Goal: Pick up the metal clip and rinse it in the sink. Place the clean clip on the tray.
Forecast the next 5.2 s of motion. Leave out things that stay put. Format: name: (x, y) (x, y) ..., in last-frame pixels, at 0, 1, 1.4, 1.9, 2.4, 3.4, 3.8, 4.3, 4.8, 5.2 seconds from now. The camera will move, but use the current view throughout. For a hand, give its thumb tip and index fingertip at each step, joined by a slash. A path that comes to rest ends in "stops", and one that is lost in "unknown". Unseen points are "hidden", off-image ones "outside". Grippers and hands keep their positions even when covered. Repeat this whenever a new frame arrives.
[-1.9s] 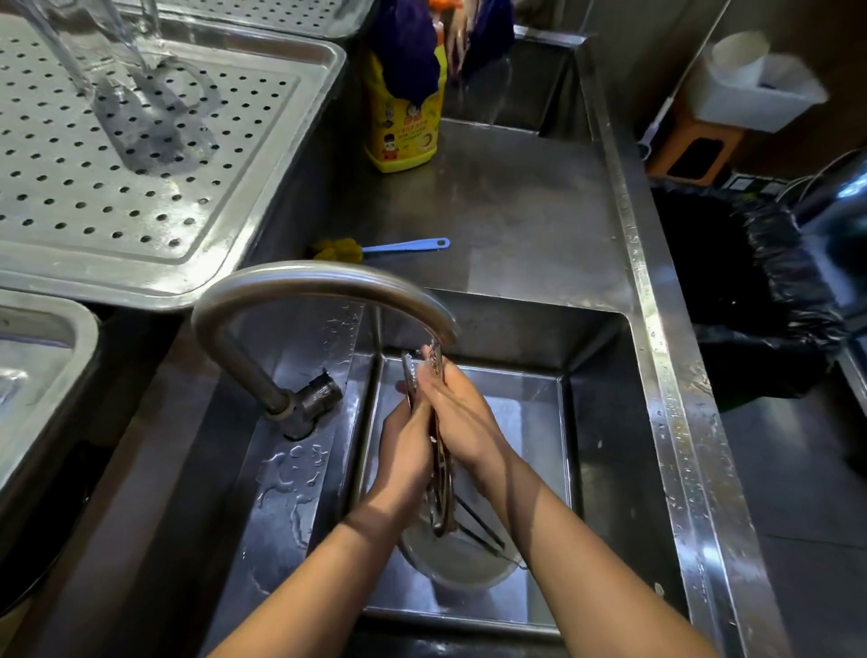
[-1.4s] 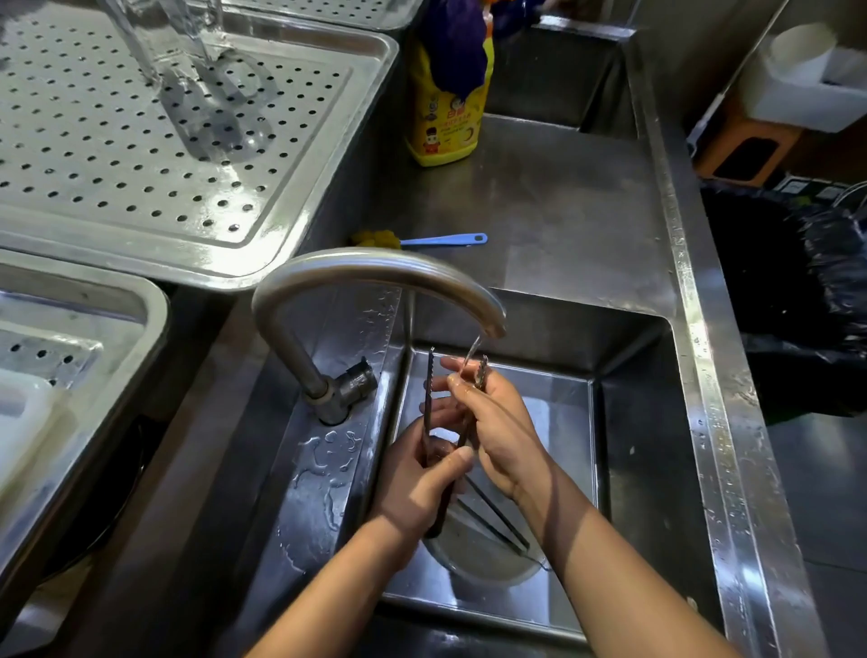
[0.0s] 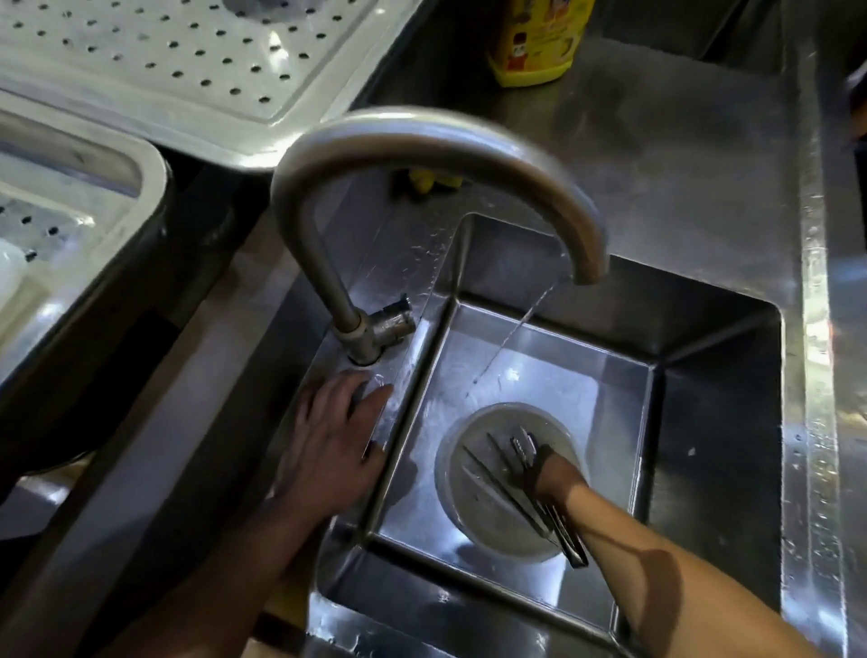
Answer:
metal tongs: (547, 499) hidden hidden hidden hidden (522, 466) (517, 465) (527, 456) (492, 463) (494, 461)
metal tongs: (505, 486) (505, 486) (505, 486) (505, 486) (505, 486) (505, 486) (511, 491) (508, 457) (481, 465) (479, 465)
white-tipped tongs: hidden hidden hidden hidden hidden (543, 455) (543, 455) (552, 470) (559, 484) (555, 477)
left hand: (370, 446)/(383, 388) (372, 447)/(384, 389) (371, 448)/(384, 390) (372, 445)/(384, 390) (374, 446)/(384, 390) (506, 510)/(504, 496) (513, 488)/(509, 499) (530, 450)/(529, 451) (478, 444)/(477, 433) (479, 444)/(477, 427)
right hand: (503, 472)/(523, 440) (433, 311)/(429, 309) (416, 302)/(415, 307) (415, 307)/(411, 312) (425, 325)/(423, 317) (538, 490)/(537, 483) (539, 483)/(534, 481) (537, 490)/(528, 471) (527, 509)/(551, 464) (524, 506)/(556, 449)

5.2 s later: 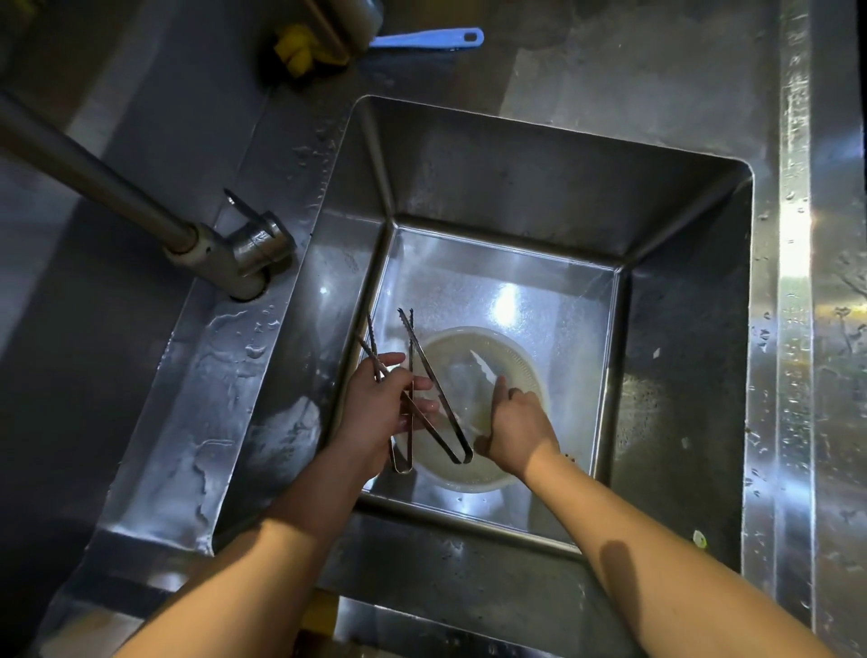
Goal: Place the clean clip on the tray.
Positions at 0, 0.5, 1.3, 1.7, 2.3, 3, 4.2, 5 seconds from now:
metal tongs: (427, 393) (438, 394) (475, 443) (270, 628) hidden hidden outside hidden
metal tongs: (397, 399) (394, 404) (410, 520) hidden hidden hidden hidden hidden
white-tipped tongs: (507, 402) (539, 404) (717, 422) (752, 602) hidden hidden hidden hidden
left hand: (407, 377)/(404, 360) (412, 372)/(410, 350) (425, 392)/(426, 379) (171, 496)/(134, 542) unknown
right hand: (475, 436)/(507, 372) (522, 429)/(569, 382) (679, 464)/(736, 410) (664, 656)/(813, 531) unknown

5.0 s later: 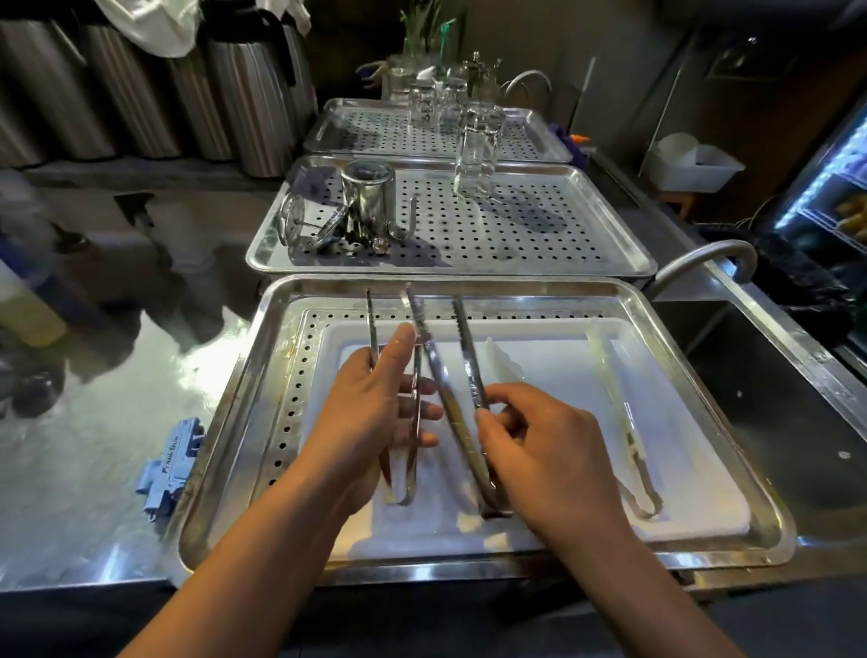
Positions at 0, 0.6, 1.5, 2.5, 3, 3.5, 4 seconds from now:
metal tongs: (463, 404) (481, 426) (474, 423) (471, 433) stops
metal tongs: (396, 410) (392, 422) (377, 420) stops
left hand: (413, 335)/(413, 356) (418, 423)/(380, 373) (405, 421)/(369, 387) (416, 434)/(375, 391) (399, 455)/(390, 418) (399, 453)/(391, 415) (383, 461)/(381, 422)
right hand: (483, 410)/(478, 390) (455, 453)/(496, 436) (447, 442)/(491, 414) (520, 419)/(554, 375) (567, 438)/(620, 387) (558, 434)/(614, 384) (631, 419)/(649, 393)

